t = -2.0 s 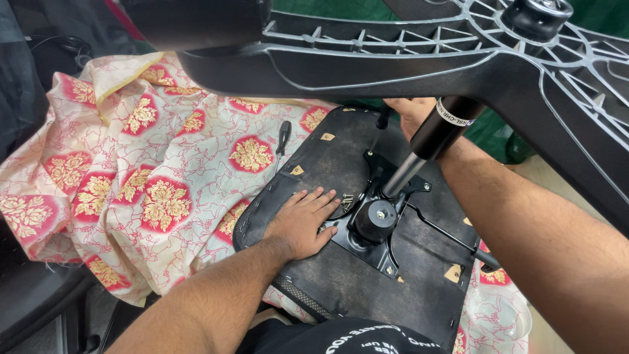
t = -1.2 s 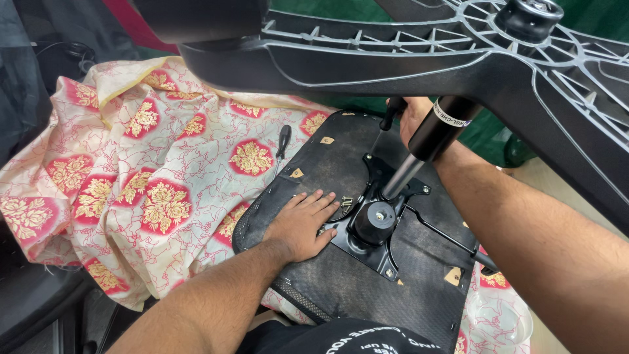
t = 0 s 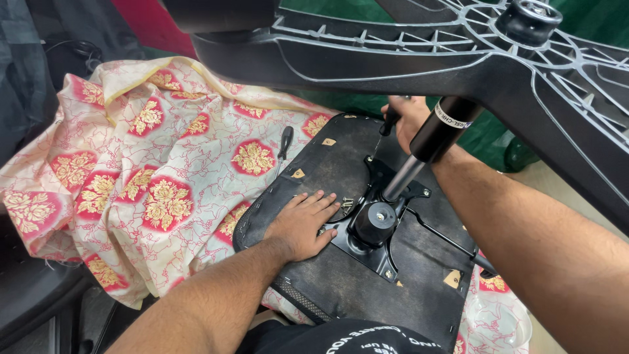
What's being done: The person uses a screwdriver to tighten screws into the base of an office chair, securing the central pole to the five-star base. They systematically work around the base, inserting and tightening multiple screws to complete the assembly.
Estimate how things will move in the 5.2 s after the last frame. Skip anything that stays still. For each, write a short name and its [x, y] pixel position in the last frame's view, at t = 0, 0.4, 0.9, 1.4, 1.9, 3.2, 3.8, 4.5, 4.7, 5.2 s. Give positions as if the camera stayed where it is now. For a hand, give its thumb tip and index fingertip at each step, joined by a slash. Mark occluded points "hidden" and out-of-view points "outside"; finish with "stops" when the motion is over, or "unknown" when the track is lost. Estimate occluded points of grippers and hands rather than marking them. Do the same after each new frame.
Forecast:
black-handled flathead screwdriver: [386, 127] [387, 126] [389, 127] [392, 128] [385, 126] [391, 125] [453, 169] [468, 281] [463, 287] [452, 287]
left hand: [334, 232]/[337, 202] [334, 232]/[337, 202] [334, 232]/[337, 202] [334, 232]/[336, 202] [335, 232]/[336, 201] [335, 233]/[337, 202] [333, 236]/[336, 206] [321, 218]/[320, 196] [295, 201]/[286, 184] [293, 211]/[286, 191]
right hand: [389, 93]/[395, 80] [389, 97]/[393, 86] [392, 96]/[397, 83] [393, 99]/[402, 90] [390, 91]/[391, 79] [390, 114]/[404, 106] [459, 174]/[481, 177] [479, 303]/[499, 310] [457, 313]/[482, 305] [446, 316]/[466, 301]

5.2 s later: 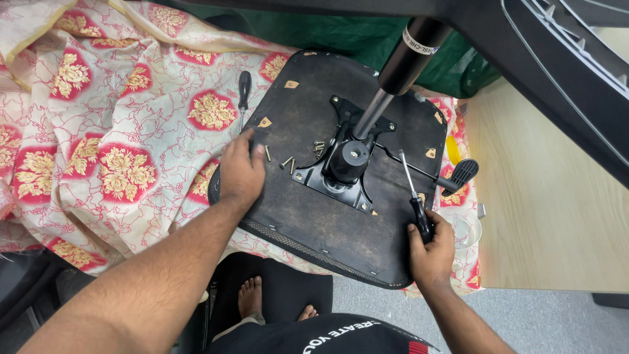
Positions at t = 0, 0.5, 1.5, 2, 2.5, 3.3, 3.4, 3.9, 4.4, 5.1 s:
black-handled flathead screwdriver: [416, 203] [392, 216] [368, 222] [352, 224] [360, 220] [335, 205] [328, 200] [314, 175] [302, 141] [278, 91]
long metal screw: [267, 152] [267, 152] [238, 164] [224, 169] [233, 144] [240, 142] [242, 132] [242, 119] stops
left hand: [264, 149]/[253, 130] [275, 174]/[260, 147] [241, 171]/[236, 172] [226, 163]/[220, 157] [239, 144]/[231, 143] [262, 153]/[258, 145] [261, 143]/[260, 135] [264, 127]/[264, 123] [266, 129]/[266, 124] [265, 131]/[264, 117]
right hand: [412, 227]/[428, 213] [395, 242]/[407, 227] [378, 247]/[385, 234] [363, 250]/[368, 234] [369, 246]/[377, 230] [342, 228]/[352, 212] [336, 223]/[345, 208] [321, 199]/[331, 183] [310, 155]/[323, 144] [291, 89]/[295, 47]

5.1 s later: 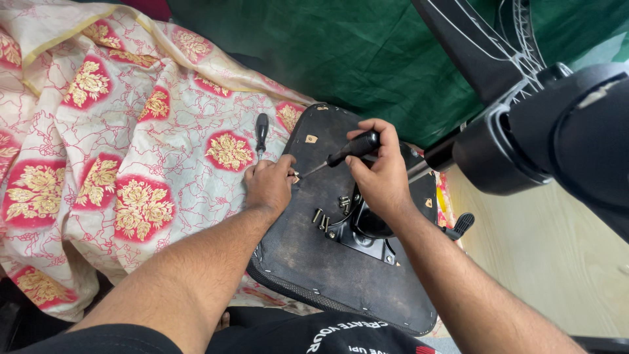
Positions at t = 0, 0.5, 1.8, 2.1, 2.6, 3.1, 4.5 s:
black-handled flathead screwdriver: [337, 158] [326, 146] [315, 140] [316, 138] [314, 139] [315, 139] [320, 142]
right hand: [349, 157]/[361, 124] [338, 146]/[339, 110] [308, 124]/[321, 107] [334, 119]/[326, 100] [318, 118]/[321, 103] [322, 115]/[326, 101] [334, 120]/[342, 111]

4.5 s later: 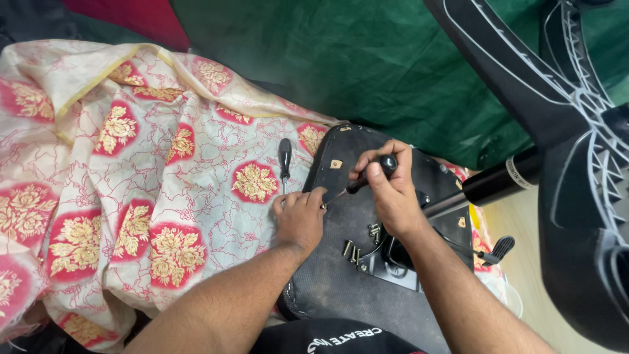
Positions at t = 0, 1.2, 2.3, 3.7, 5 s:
right hand: [371, 163]/[377, 152] [348, 171]/[364, 153] [358, 173]/[357, 149] [349, 169]/[363, 149] [353, 165]/[368, 153]

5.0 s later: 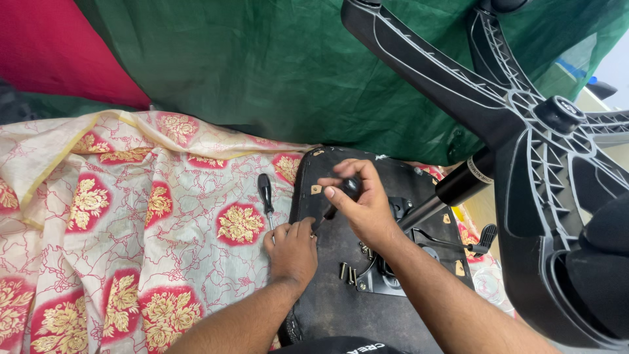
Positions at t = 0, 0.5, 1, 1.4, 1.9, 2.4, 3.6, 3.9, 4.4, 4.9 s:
right hand: [331, 191]/[343, 176] [328, 187]/[344, 176] [322, 188]/[333, 166] [321, 188]/[335, 170] [324, 190]/[329, 166] [331, 191]/[329, 165] [324, 185]/[330, 165] [326, 188]/[335, 173] [321, 188]/[329, 175] [323, 184]/[330, 168]

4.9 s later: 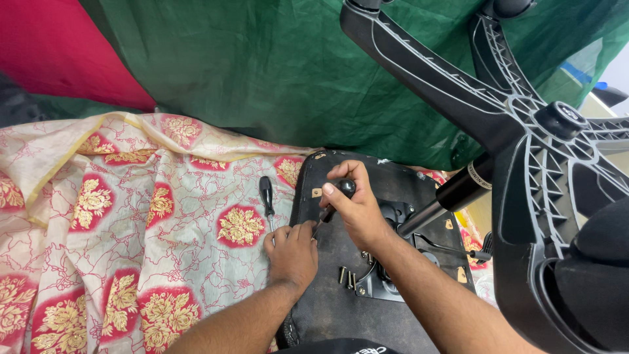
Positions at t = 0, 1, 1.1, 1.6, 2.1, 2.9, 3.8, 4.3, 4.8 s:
right hand: [325, 186]/[333, 171] [334, 193]/[334, 165] [334, 195]/[327, 170] [334, 195]/[324, 172] [331, 193]/[327, 178] [336, 194]/[331, 172] [331, 193]/[328, 168] [345, 191]/[333, 170] [349, 192]/[338, 174]

